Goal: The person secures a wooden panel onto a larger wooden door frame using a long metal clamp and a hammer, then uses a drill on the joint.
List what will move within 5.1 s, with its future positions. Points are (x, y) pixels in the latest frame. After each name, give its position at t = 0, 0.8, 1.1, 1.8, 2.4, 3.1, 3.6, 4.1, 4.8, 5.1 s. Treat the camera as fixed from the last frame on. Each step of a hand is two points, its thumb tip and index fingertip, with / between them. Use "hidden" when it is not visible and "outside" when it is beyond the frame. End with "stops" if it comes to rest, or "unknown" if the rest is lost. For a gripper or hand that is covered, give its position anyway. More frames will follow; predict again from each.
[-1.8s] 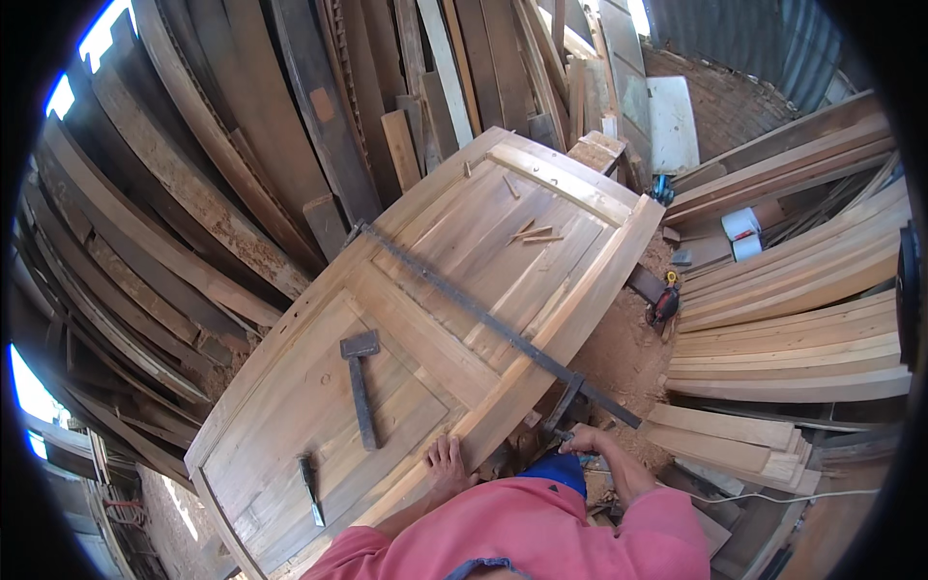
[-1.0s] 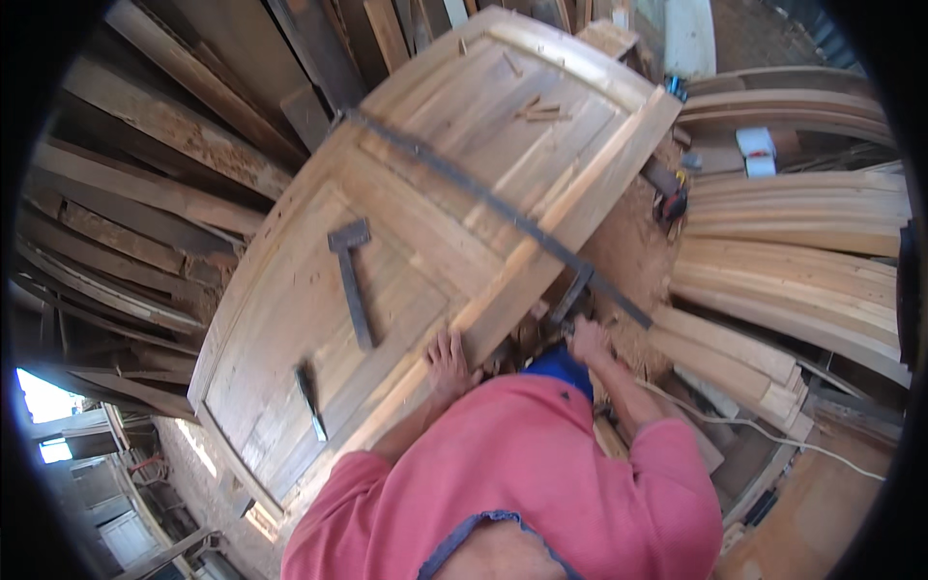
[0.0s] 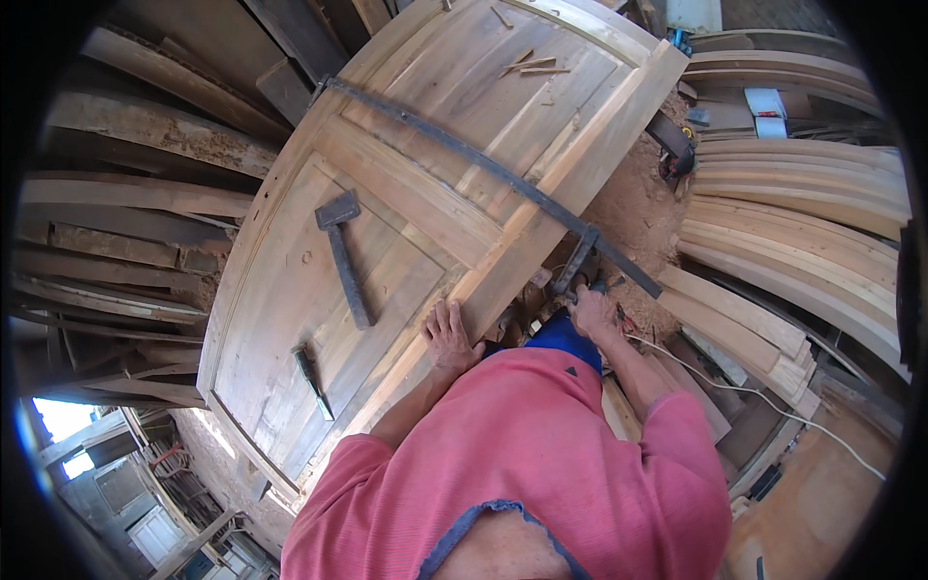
long metal bar clamp: (493, 168) (464, 151) (475, 149) (487, 141) (487, 121) (594, 72) (601, 88) (572, 87) (542, 105) (527, 101)
left hand: (481, 345)/(453, 301) (490, 282)/(465, 251) (520, 194)/(512, 194) (515, 167)/(514, 179) (473, 126)/(483, 135) (528, 62)/(545, 67) (546, 92)/(560, 89) (543, 96)/(554, 95) (666, 108)/(669, 114) (658, 106)/(655, 101)
right hand: (569, 305)/(582, 300) (583, 276)/(593, 271) (614, 239)/(622, 238) (615, 250)/(618, 244) (645, 216)/(645, 209) (715, 146)/(707, 130) (710, 115)/(697, 102) (686, 91)/(674, 83) (602, 27)/(605, 36) (596, 24)/(600, 35)

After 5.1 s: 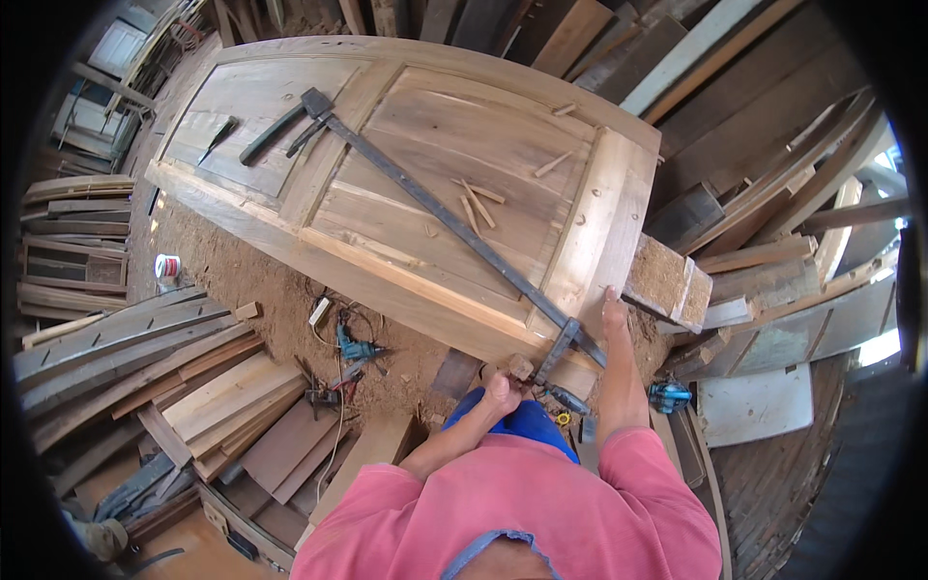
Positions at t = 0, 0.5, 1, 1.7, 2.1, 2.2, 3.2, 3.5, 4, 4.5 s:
long metal bar clamp: (457, 226) (441, 242) (453, 260) (435, 269) (482, 205) (486, 206) (562, 253) (560, 256) (561, 259) (547, 266)
left hand: (511, 371)/(518, 366) (497, 378)/(507, 374) (484, 377)/(495, 370) (469, 422)/(465, 427) (505, 252)/(506, 256) (497, 216)/(508, 222) (515, 268)/(530, 258) (520, 272)/(539, 259) (524, 271)/(543, 257) (563, 261)/(586, 274)
right hand: (608, 285)/(605, 295) (595, 305)/(592, 315) (586, 309)/(577, 322) (559, 389)/(564, 389) (631, 318)/(638, 312) (634, 312)/(642, 303) (651, 187)/(639, 179) (630, 176)/(616, 165) (602, 109)/(596, 116) (626, 207)/(631, 191)

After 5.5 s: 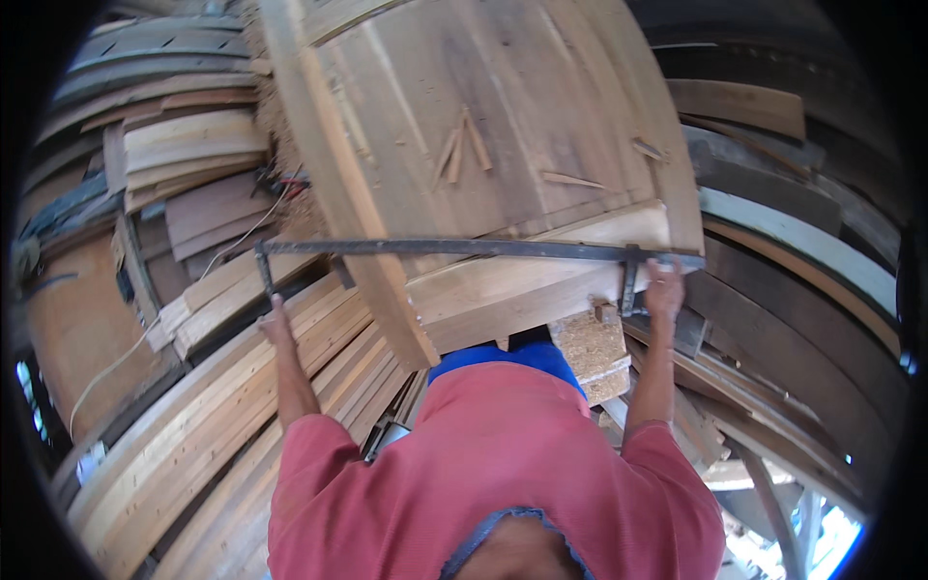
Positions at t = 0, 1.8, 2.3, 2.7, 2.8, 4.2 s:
long metal bar clamp: (486, 248) (559, 227) (549, 233) (530, 247) (526, 248) (557, 225)
left hand: (279, 295)/(258, 319) (360, 333)/(367, 338) (360, 338)/(381, 336) (373, 334)/(390, 332) (376, 337)/(392, 335) (341, 328)/(346, 331)
right hand: (652, 262)/(676, 257) (697, 178)/(709, 159) (679, 200)/(692, 210) (674, 185)/(688, 201) (674, 182)/(695, 199) (689, 182)/(702, 165)

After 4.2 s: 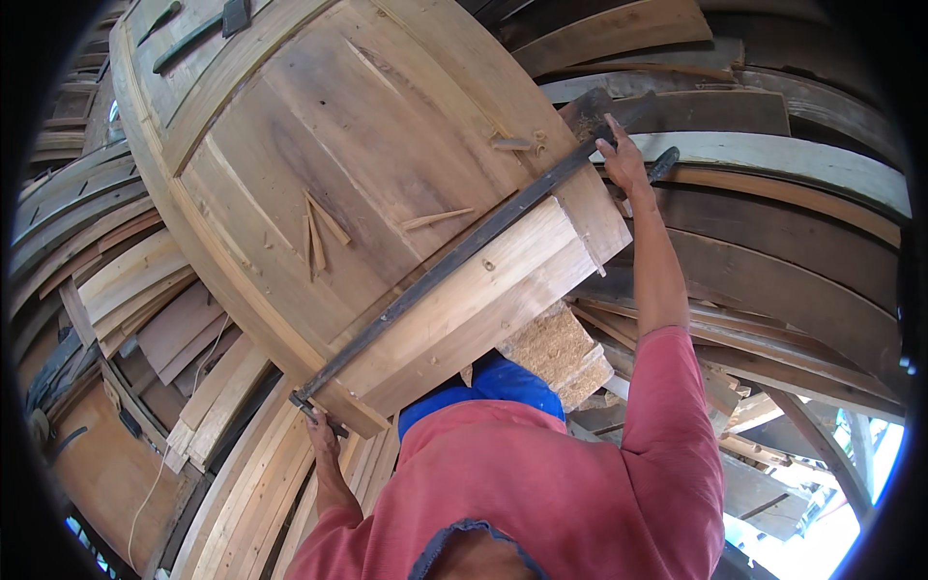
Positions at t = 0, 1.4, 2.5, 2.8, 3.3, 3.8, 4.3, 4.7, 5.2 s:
long metal bar clamp: (467, 248) (436, 247) (467, 238) (464, 236) (472, 227) (467, 226) stops
left hand: (316, 406)/(322, 407) (296, 391)/(311, 378) (299, 394)/(317, 384) stops
right hand: (600, 141)/(610, 115) (608, 129)/(606, 110) (627, 131)/(639, 118) (656, 159)/(647, 162) (648, 157)/(640, 162) (639, 152)/(658, 162) (593, 152)/(616, 147) (592, 145)/(605, 146) (658, 167)/(640, 165)

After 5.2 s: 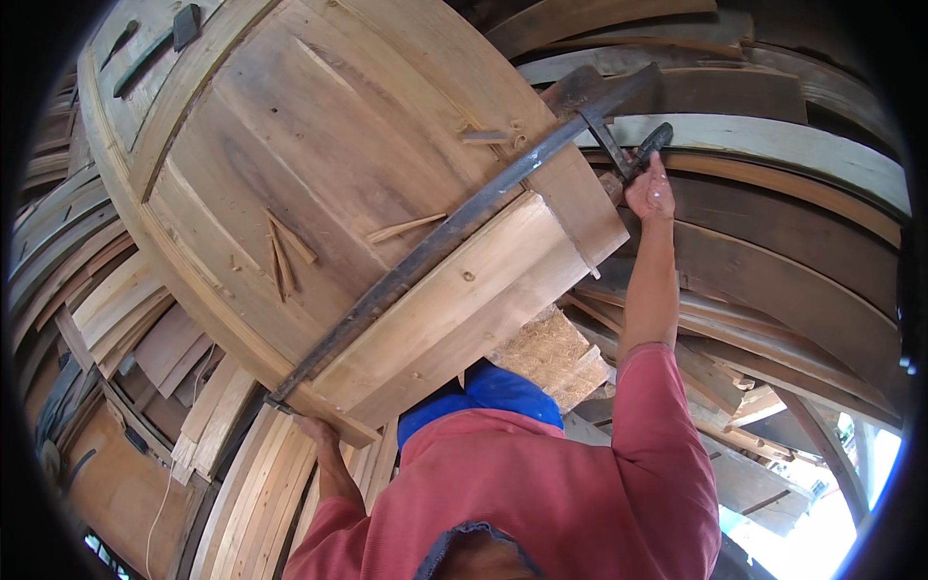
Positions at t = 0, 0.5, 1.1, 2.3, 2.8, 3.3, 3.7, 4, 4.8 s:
long metal bar clamp: (447, 235) (449, 234) (456, 230) (472, 227) (451, 244) (446, 242) (460, 222) (470, 217) (470, 221)
right hand: (657, 154)/(637, 152) (642, 129)/(648, 147) (642, 125)/(638, 138) (604, 201)/(600, 200) (615, 198)/(601, 188) (610, 193)/(599, 183) (611, 188)/(600, 185) (659, 134)/(645, 135) (660, 131)/(649, 127)

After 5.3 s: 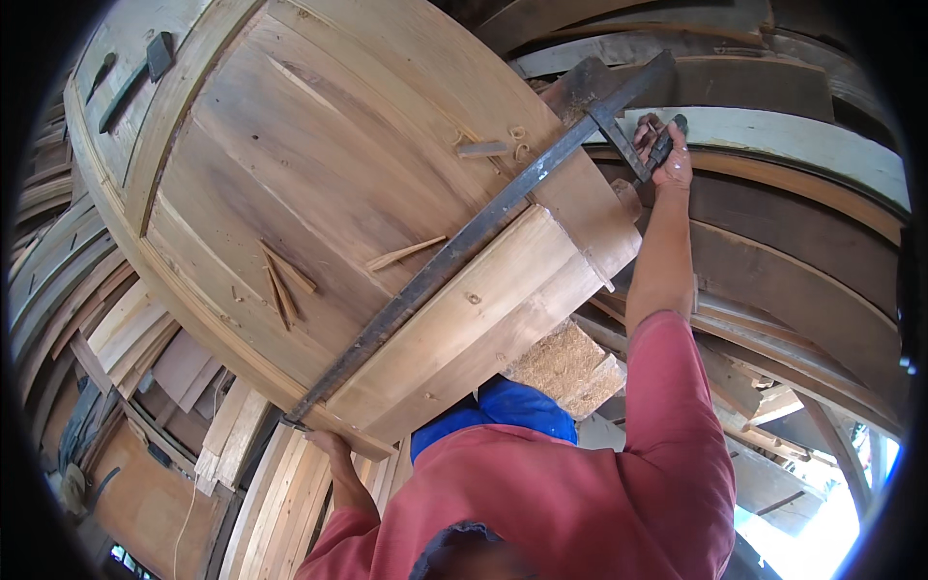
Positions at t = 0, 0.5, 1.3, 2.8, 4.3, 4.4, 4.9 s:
long metal bar clamp: (471, 235) (472, 232) (471, 213) (488, 208) (440, 275) stops
left hand: (303, 431)/(318, 415) (313, 418)/(308, 419) (561, 269)/(570, 234) (559, 271)/(561, 244) (187, 84)/(150, 92) (187, 52)/(146, 72) (174, 77)/(157, 88)
right hand: (668, 117)/(658, 120) (656, 118)/(654, 129) (613, 194)/(610, 202) (665, 121)/(651, 118) (303, 128)/(314, 83) stops

